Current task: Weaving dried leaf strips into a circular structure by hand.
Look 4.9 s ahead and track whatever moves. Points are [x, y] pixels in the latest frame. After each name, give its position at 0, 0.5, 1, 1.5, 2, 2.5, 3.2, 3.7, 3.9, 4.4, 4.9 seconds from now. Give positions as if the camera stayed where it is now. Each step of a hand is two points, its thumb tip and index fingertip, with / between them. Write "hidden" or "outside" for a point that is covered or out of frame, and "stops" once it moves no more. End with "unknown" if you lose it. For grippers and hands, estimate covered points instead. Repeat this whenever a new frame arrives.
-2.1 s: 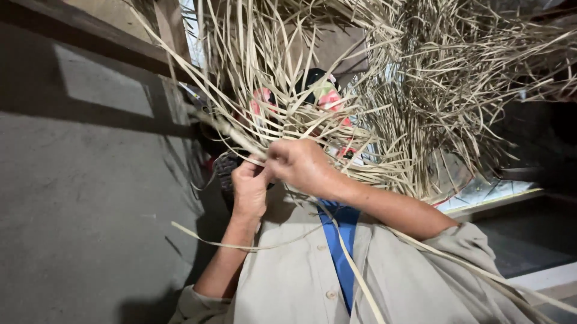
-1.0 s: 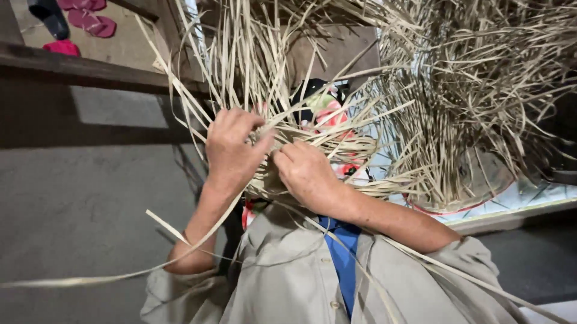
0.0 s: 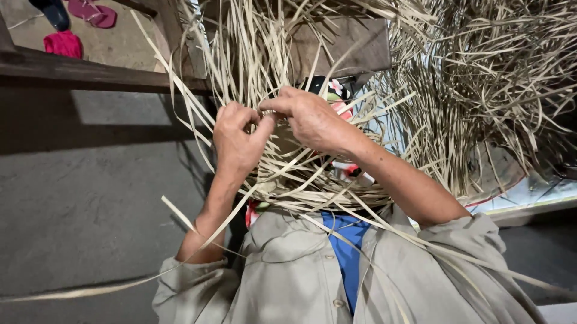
partly woven dried leaf strip piece: [278, 151] [274, 154] [273, 159] [253, 165] [254, 171] [262, 161] [249, 171] [253, 165] [254, 162] [256, 170] [274, 159]
left hand: [265, 121]/[256, 128] [256, 116]/[252, 94] [265, 133]/[270, 129] [219, 137]/[197, 130] [229, 219]/[216, 210] [247, 198]/[248, 198] [256, 205]/[253, 210] [269, 189]/[262, 192] [264, 201]/[262, 208] [262, 197]/[266, 195] [268, 197]/[267, 190]
right hand: [287, 114]/[263, 110] [289, 142]/[282, 136] [299, 141]/[291, 137] [280, 139]/[277, 114] [257, 209]/[271, 212] [265, 202]/[267, 205] [251, 208]/[253, 203] [247, 198]/[243, 200] [244, 198]/[242, 197] [249, 245]/[248, 243] [283, 207]/[282, 200]

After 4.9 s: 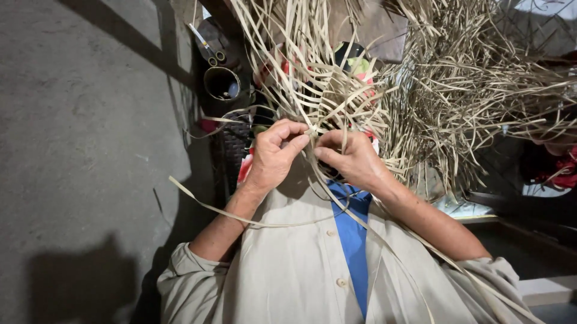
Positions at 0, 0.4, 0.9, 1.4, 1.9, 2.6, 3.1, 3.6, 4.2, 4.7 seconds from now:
partly woven dried leaf strip piece: [325, 99] [323, 99] [320, 96] [318, 94] [316, 95] [325, 97] [327, 99] [328, 98] [324, 100] [339, 101]
left hand: [309, 137]/[310, 129] [312, 136]/[311, 129] [314, 137]/[313, 134] [310, 131]/[311, 135] [307, 125]/[313, 126] [302, 127]/[296, 145] [308, 139]/[306, 141] [309, 140]/[308, 142] [312, 140]/[309, 141] [314, 138]/[306, 147]
right hand: [315, 153]/[314, 147] [322, 157]/[310, 151] [317, 130]/[299, 121] [310, 126]/[302, 120] [313, 130]/[302, 121] [316, 158]/[334, 156] [320, 148]/[325, 156] [323, 131]/[326, 142] [331, 127]/[331, 132] [371, 238]/[347, 221]

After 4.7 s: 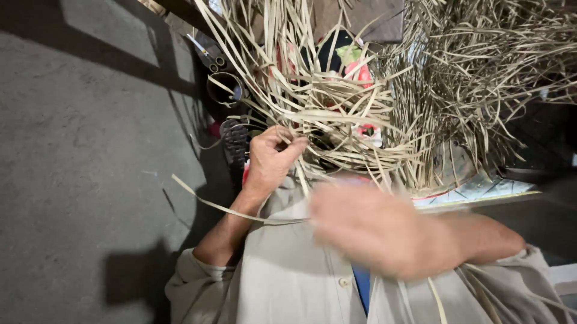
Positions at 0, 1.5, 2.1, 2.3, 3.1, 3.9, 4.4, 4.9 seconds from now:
left hand: [304, 140]/[296, 150] [288, 133]/[291, 128] [298, 138]/[296, 130] [296, 133]/[294, 134] [295, 147]/[296, 139] [292, 138]/[285, 143] [283, 159]/[278, 172] [288, 140]/[286, 144]
right hand: [341, 249]/[318, 231] [300, 156]/[317, 161] [296, 155]/[315, 160] [298, 156]/[316, 160] [296, 157]/[313, 160] [279, 154]/[278, 145] [296, 143]/[323, 152] [299, 149]/[314, 161]

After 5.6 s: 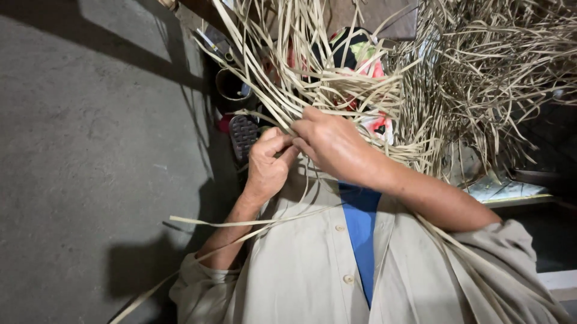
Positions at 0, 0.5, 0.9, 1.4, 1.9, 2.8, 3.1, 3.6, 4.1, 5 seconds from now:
left hand: [302, 144]/[303, 145] [301, 142]/[300, 144] [304, 144]/[304, 145] [301, 140]/[302, 141] [303, 142]/[299, 142] [287, 137]/[293, 138] [301, 137]/[301, 140] [306, 140]/[304, 141] [297, 140]/[298, 151] [306, 135]/[308, 131]
right hand: [295, 143]/[303, 139] [297, 133]/[291, 133] [300, 166]/[300, 163] [313, 158]/[315, 156] [313, 137]/[306, 146] [306, 162]/[316, 162] [312, 155]/[332, 152] [315, 146]/[319, 155] [352, 104]/[395, 51] [318, 163]/[329, 161]

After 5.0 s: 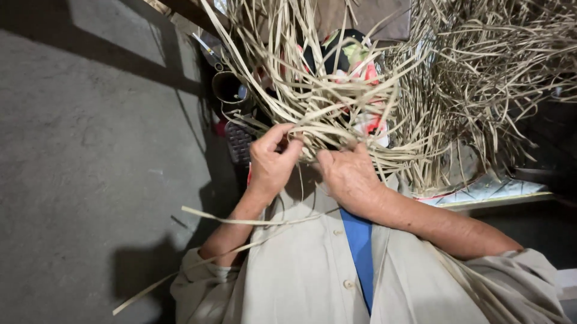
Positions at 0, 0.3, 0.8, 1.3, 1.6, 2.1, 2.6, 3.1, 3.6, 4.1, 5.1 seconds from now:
partly woven dried leaf strip piece: [316, 110] [316, 111] [318, 95] [315, 84] [315, 84] [323, 92] [321, 87] [316, 89] [311, 85] [307, 84] [311, 87]
left hand: [300, 138]/[301, 134] [210, 75]/[212, 78] [310, 134]/[301, 141] [301, 123]/[295, 121] [293, 123]/[289, 122] [303, 121]/[298, 126] [290, 147]/[290, 141] [301, 132]/[299, 133] [297, 134]/[296, 135] [295, 129]/[295, 126] [299, 129]/[298, 128]
right hand: [313, 166]/[323, 164] [328, 171]/[331, 171] [308, 160]/[311, 155] [303, 133]/[298, 114] [298, 129]/[298, 120] [262, 259]/[251, 259] [302, 133]/[322, 143] [301, 132]/[324, 147] [288, 124]/[290, 117] [286, 125]/[289, 122] [304, 126]/[289, 124]

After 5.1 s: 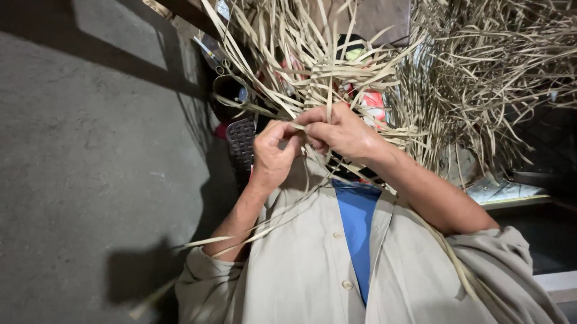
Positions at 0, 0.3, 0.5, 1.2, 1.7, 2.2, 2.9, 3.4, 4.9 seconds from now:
partly woven dried leaf strip piece: [314, 92] [311, 90] [308, 90] [305, 90] [314, 93] [314, 95] [321, 98] [313, 103] [309, 89]
left hand: [301, 133]/[300, 132] [298, 128]/[300, 130] [293, 127]/[292, 130] [305, 139]/[298, 143] [301, 130]/[300, 132] [301, 136]/[299, 138] [295, 119]/[291, 138] [266, 99]/[269, 104] [292, 127]/[286, 124]
right hand: [306, 131]/[292, 128] [303, 129]/[293, 118] [300, 127]/[305, 125] [291, 116]/[303, 114] [317, 143]/[324, 146] [314, 131]/[308, 131] [300, 170]/[288, 150] [319, 150]/[325, 151] [299, 126]/[294, 119]

